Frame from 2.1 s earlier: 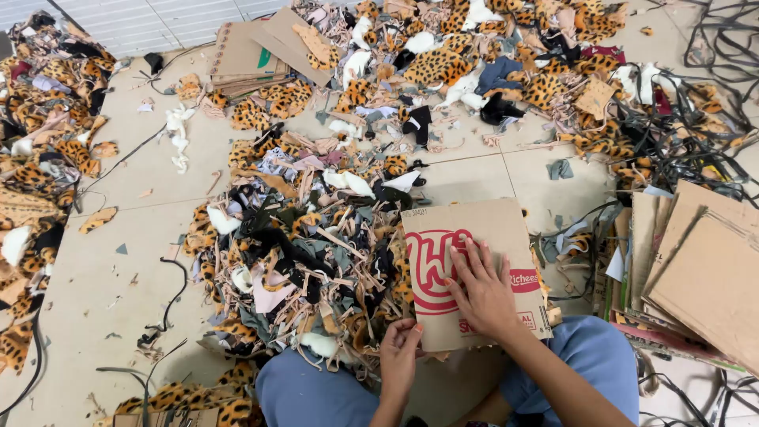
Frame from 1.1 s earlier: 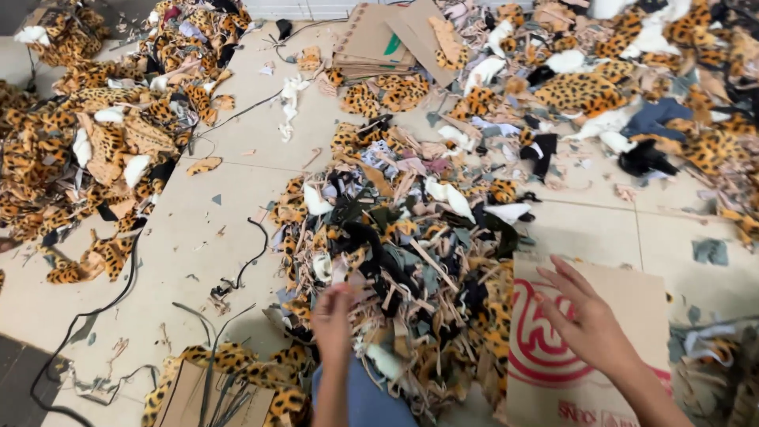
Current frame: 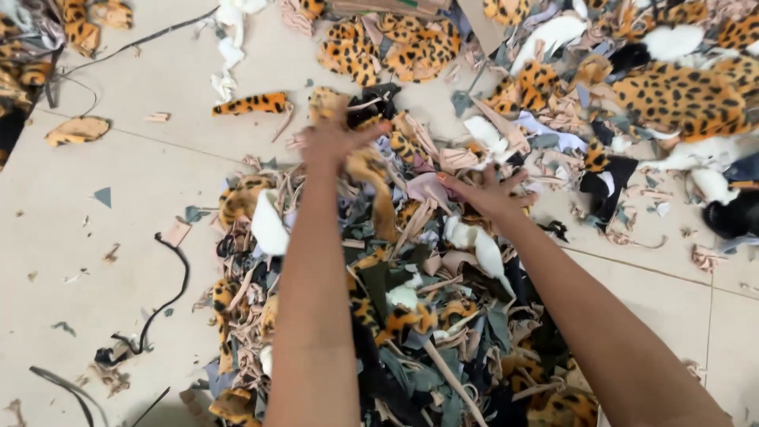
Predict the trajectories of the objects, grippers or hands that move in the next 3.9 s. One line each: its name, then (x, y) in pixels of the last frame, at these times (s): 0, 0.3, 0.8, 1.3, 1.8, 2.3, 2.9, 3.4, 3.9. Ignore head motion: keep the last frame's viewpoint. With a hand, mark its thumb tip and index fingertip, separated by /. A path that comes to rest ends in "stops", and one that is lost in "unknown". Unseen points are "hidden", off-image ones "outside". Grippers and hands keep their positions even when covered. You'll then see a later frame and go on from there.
bunch of mixed fabric scraps: (403, 202) (394, 227) (344, 351) (370, 269) (362, 226) (362, 352) (379, 367) stops
left hand: (401, 128)/(346, 98) (424, 173)/(413, 155) (254, 325)/(289, 338) (374, 219)/(349, 202) (362, 304)/(356, 235) outside outside outside outside
right hand: (429, 172)/(489, 162) (392, 159)/(421, 163) (376, 423)/(399, 365) (357, 320)/(431, 233) (383, 339)/(429, 242) outside/(494, 375) outside outside outside

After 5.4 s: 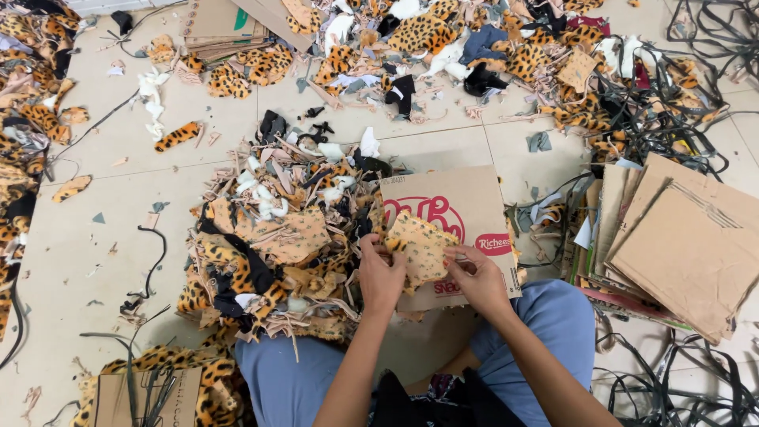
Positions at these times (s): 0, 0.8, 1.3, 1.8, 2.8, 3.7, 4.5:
squarish leopard-print fabric piece: (420, 247) (421, 235) (412, 197) (416, 195) (409, 195) stops
large pointed leopard-print fabric piece: (294, 237) (294, 237) (294, 237) (294, 237) (285, 231) (357, 242) (472, 202)
left hand: (398, 257)/(381, 239) (389, 243)/(394, 239) (386, 215)/(388, 208) (391, 214)/(392, 206) (311, 245)/(309, 236) (322, 229)/(320, 233) (442, 212)/(445, 191)
right hand: (448, 262)/(449, 249) (446, 249)/(445, 227) (443, 198)/(441, 179) (444, 197)/(449, 175) (397, 232)/(400, 202) (400, 251)/(398, 245) (501, 191)/(511, 178)

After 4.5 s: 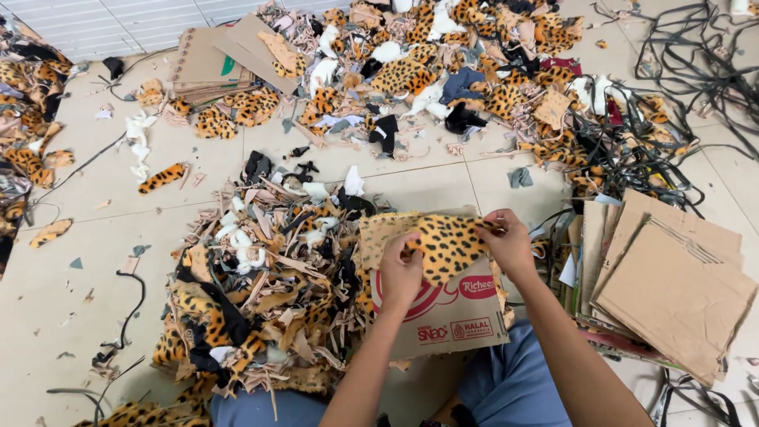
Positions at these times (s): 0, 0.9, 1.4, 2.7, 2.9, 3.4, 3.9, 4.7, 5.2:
narrow leopard-print fabric strip: hidden hidden hidden (205, 326) (191, 319) (225, 332) (406, 285) (403, 269) (403, 275)
left hand: (418, 256)/(421, 234) (421, 259)/(428, 260) (429, 272)/(435, 267) (251, 306)/(248, 299) (220, 314)/(212, 322) (226, 319)/(220, 314) (381, 293)/(380, 282) (356, 274)/(365, 276) (362, 292)/(368, 287)
right hand: (477, 232)/(487, 219) (489, 232)/(480, 224) (481, 223)/(480, 211) (381, 282)/(381, 248) (351, 292)/(350, 261) (292, 320)/(282, 315) (428, 281)/(431, 280) (447, 276)/(439, 268) (456, 279)/(440, 275)

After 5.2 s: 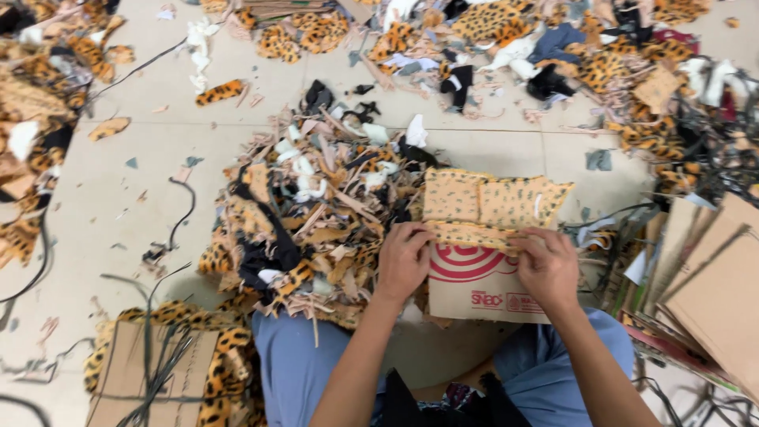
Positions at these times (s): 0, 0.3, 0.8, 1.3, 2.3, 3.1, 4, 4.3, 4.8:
long tapered leopard-print fabric piece: hidden (340, 234) (336, 257) (353, 254) (435, 270) (482, 256) (474, 259) (484, 257) (497, 256)
left hand: (424, 245)/(433, 240) (362, 248)/(355, 238) (318, 263)/(321, 263) (359, 263)/(355, 262) (381, 279)/(379, 272) (413, 252)/(430, 238) (421, 249)/(418, 243) (415, 248)/(415, 244) (300, 280)/(273, 271)
right hand: (526, 250)/(511, 243) (460, 260)/(444, 253) (354, 256)/(353, 256) (373, 260)/(355, 230) (484, 278)/(477, 279) (552, 270)/(540, 262) (493, 268)/(493, 244) (455, 265)/(457, 236) (428, 263)/(427, 236)

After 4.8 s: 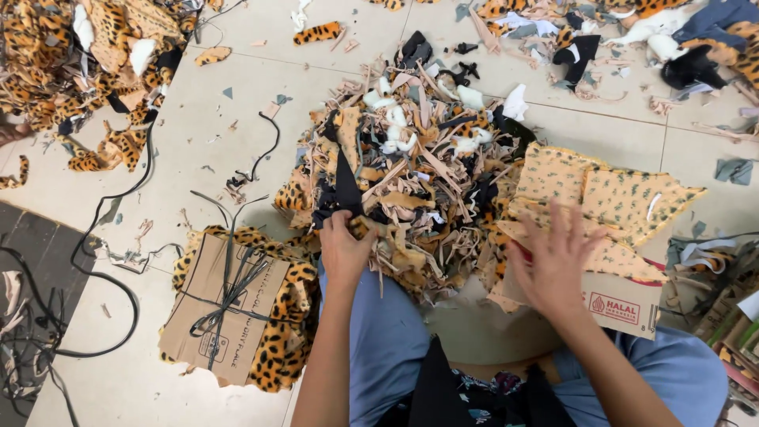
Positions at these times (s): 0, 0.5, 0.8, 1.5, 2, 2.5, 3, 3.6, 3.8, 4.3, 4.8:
small curved leopard-print fabric strip: hidden (409, 189) (409, 189) (427, 190) (475, 229) (578, 264) (688, 263) (671, 260) (668, 260) (667, 249) (667, 249)
long black fabric strip: (346, 184) (346, 184) (367, 171) (380, 162) (384, 163) (390, 171) (390, 171) (390, 171) (390, 171) (390, 171) (371, 168)
left hand: (373, 232)/(350, 218) (392, 219)/(393, 216) (401, 196)/(385, 188) (416, 198)/(409, 191) (424, 190)/(427, 183) (570, 251)/(566, 251) (690, 222)/(688, 234) (677, 228)/(677, 229) (671, 226)/(669, 228) (559, 171)/(561, 167) (382, 188)/(377, 183)
right hand: (510, 242)/(517, 213) (427, 250)/(434, 202) (431, 243)/(435, 212) (422, 204)/(427, 176) (491, 226)/(485, 220) (544, 271)/(548, 273) (666, 301)/(669, 294) (649, 301)/(654, 285) (643, 299)/(648, 282) (555, 296)/(550, 281) (423, 239)/(414, 220)

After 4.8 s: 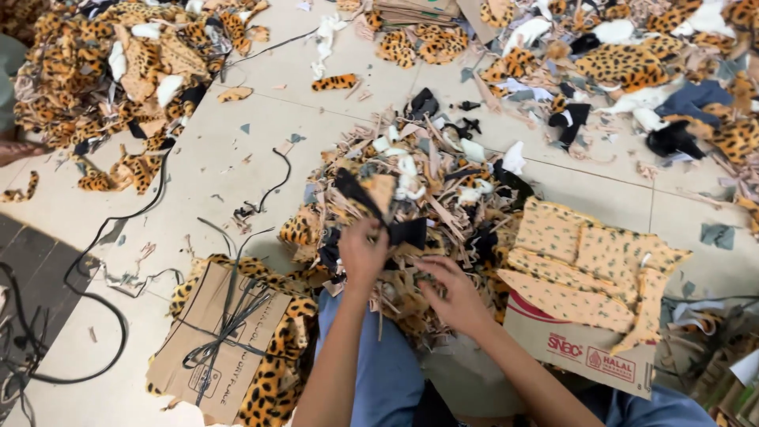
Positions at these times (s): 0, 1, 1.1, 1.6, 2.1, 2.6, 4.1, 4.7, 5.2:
small angular leopard-print fabric piece: (378, 193) (471, 296) (482, 307) (558, 358) (597, 341) (613, 339) hidden (443, 320) (443, 320)
long black fabric strip: (374, 211) (413, 288) (415, 304) stops
bunch of mixed fabric scraps: (409, 213) (409, 213) (409, 213) (409, 213) (409, 213) (409, 213) (409, 214) (394, 207) (394, 212)
left hand: (382, 230)/(378, 225) (410, 263)/(405, 256) (441, 272)/(427, 264) (503, 332)/(495, 325) (516, 312)/(515, 309) (529, 305)/(533, 291) (415, 246)/(401, 232) (417, 291)/(408, 276) (411, 288)/(403, 270)
right hand: (420, 283)/(412, 264) (474, 274)/(474, 280) (469, 281)/(472, 273) (538, 328)/(528, 322) (559, 317)/(564, 316) (566, 308)/(584, 286) (471, 274)/(469, 254) (396, 211)/(383, 186) (366, 225)/(371, 219)

